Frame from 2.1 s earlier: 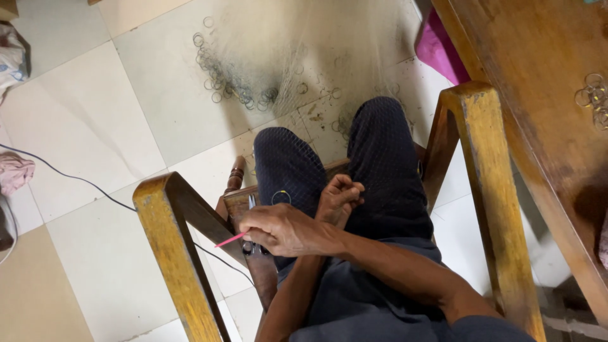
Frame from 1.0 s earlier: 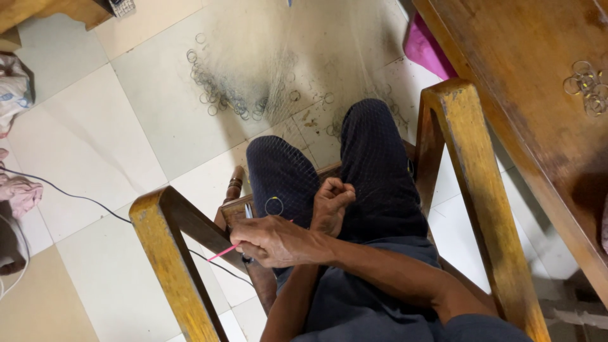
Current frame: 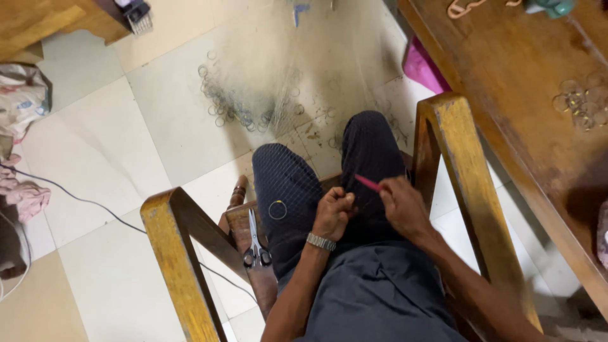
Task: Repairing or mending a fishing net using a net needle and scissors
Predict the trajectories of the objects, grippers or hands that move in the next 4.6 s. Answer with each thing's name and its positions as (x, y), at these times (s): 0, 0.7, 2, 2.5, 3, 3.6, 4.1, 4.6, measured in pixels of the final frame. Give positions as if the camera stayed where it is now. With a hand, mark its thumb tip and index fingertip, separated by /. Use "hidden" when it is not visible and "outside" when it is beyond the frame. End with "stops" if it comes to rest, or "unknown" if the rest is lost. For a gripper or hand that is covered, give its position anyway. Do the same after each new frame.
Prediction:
pink net needle: (379, 188) (370, 207) (363, 204) (367, 169) (380, 189) (348, 204) (293, 326) (285, 325)
right hand: (380, 190)/(379, 185) (372, 212)/(371, 209) (352, 186)/(356, 185) (368, 159)/(359, 161) (372, 189)/(370, 187) (350, 203)/(345, 207) (292, 326)/(285, 329) (286, 323)/(278, 326)

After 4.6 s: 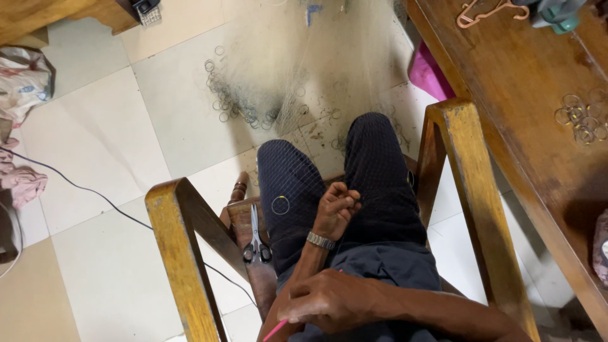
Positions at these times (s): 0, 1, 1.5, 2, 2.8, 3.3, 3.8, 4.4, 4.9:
pink net needle: (290, 317) (335, 278) (386, 250) (325, 293) (269, 258) (388, 175) (391, 176) (373, 182) (353, 191)
left hand: (353, 199)/(345, 190) (346, 194)/(339, 189) (347, 193)/(339, 189) (349, 196)/(341, 189) (350, 192)/(346, 192) stops
right hand: (291, 315)/(283, 318) (333, 283)/(321, 283) (389, 254)/(381, 251) (328, 293)/(322, 292) (282, 264)/(265, 262) (387, 177)/(374, 175) (390, 180)/(384, 178) (379, 178)/(371, 177) (355, 194)/(349, 187)

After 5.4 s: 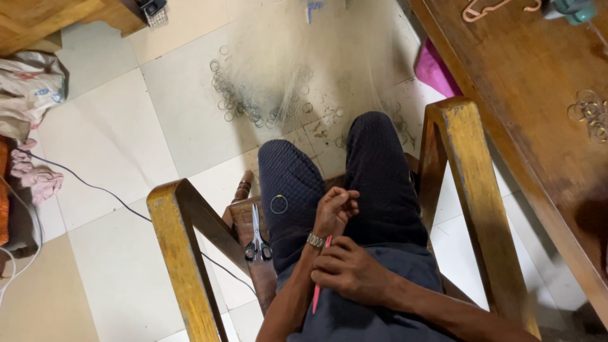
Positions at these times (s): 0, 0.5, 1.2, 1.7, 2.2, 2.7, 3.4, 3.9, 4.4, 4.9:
pink net needle: (321, 273) (320, 285) (331, 277) (337, 277) (348, 276) (346, 281) (313, 282) (327, 261) (350, 226) (306, 269)
translucent fishing net: (312, 74) (318, 74) (320, 74) (320, 74) (320, 74) (321, 73) (321, 72) (286, 60) (286, 60) (301, 70)
left hand: (347, 195)/(344, 198) (356, 172)/(361, 186) (353, 180)/(352, 181) (352, 180)/(350, 183) (349, 177)/(348, 183) (352, 179)/(351, 184) (350, 190)/(350, 194) (276, 221)/(271, 207) (236, 324)/(245, 312) (322, 204)/(325, 202)
right hand: (315, 272)/(315, 276) (320, 272)/(318, 280) (331, 272)/(328, 275) (341, 270)/(336, 275) (357, 279)/(349, 274) (356, 281)/(348, 281) (316, 277)/(306, 277) (330, 263)/(321, 261) (347, 228)/(337, 222) (315, 269)/(300, 263)

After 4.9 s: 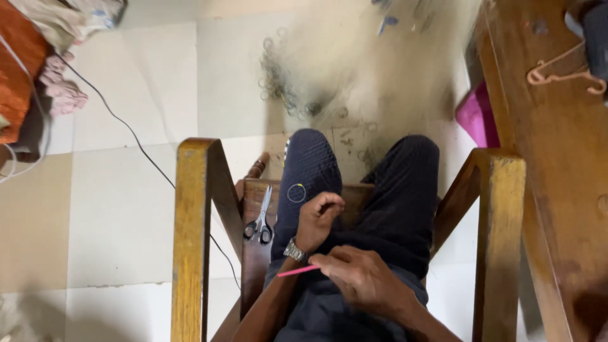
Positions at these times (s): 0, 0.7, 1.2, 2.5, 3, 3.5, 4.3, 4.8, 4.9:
pink net needle: (313, 268) (280, 215) (279, 226) (388, 229) (420, 230) (420, 230) (391, 218) (369, 215) (359, 221)
translucent fishing net: (366, 66) (353, 76) (358, 74) (355, 77) (358, 78) (358, 78) (361, 76) stops
left hand: (338, 206)/(343, 205) (378, 218)/(379, 211) (385, 203)/(382, 196) (380, 216)/(377, 195) (379, 217)/(379, 193) (378, 216)/(379, 193) (380, 218)/(381, 195) (375, 215)/(376, 196) (374, 216)/(375, 197)
right hand: (323, 272)/(308, 259) (291, 217)/(280, 208) (295, 231)/(281, 226) (401, 238)/(388, 228) (427, 236)/(419, 227) (428, 237)/(420, 229) (398, 220)/(393, 211) (368, 216)/(367, 214) (362, 217)/(359, 220)

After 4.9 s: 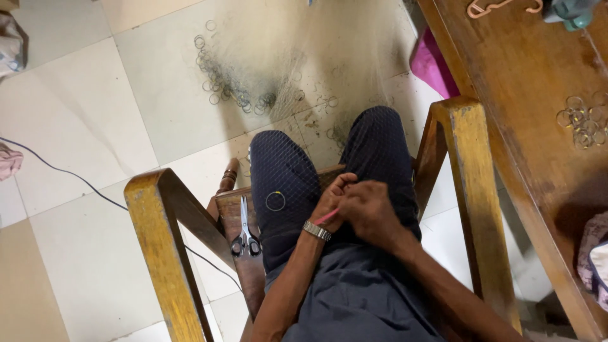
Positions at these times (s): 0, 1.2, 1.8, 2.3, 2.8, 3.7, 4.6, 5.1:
pink net needle: (336, 211) (289, 263) (291, 261) (284, 263) (288, 275) (283, 263) (268, 232) (286, 247)
left hand: (354, 198)/(351, 179) (359, 194)/(360, 190) (354, 193)/(354, 188) (361, 190)/(352, 188) (357, 188)/(352, 184) (352, 194)/(350, 185) (354, 200)/(352, 190) (353, 202)/(356, 197)
right hand: (338, 206)/(336, 210) (304, 258)/(295, 257) (302, 251)/(296, 255) (297, 255)/(289, 258) (304, 266)/(304, 267) (290, 257)/(289, 257) (276, 230)/(272, 233) (291, 241)/(287, 246)

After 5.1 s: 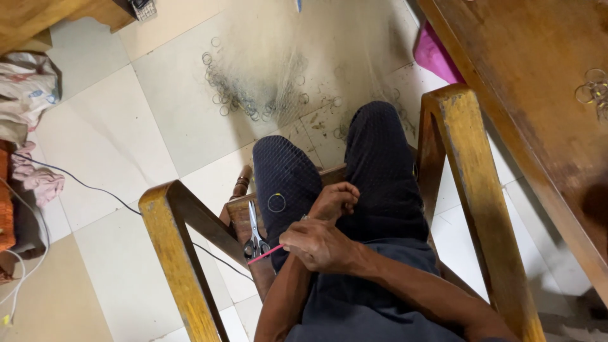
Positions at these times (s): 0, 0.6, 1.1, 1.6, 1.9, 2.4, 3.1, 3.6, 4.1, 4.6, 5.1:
pink net needle: (280, 247) (274, 243) (267, 246) (269, 245) (271, 245) (270, 247) (269, 246) (277, 240) (284, 240) (280, 244) (310, 218)
left hand: (355, 199)/(358, 194) (355, 200)/(352, 190) (359, 199)/(355, 191) (357, 194)/(353, 190) (355, 194)/(351, 190) (356, 193)/(346, 186) (355, 192)/(342, 186) (356, 195)/(346, 191) stops
right hand: (284, 241)/(281, 246) (284, 231)/(282, 243) (273, 244)/(271, 245) (273, 247)/(273, 246) (279, 239)/(281, 244) (277, 240)/(282, 246) (276, 247)/(274, 246) (282, 235)/(282, 240) (289, 235)/(286, 242) (287, 240)/(280, 243) (323, 202)/(325, 204)

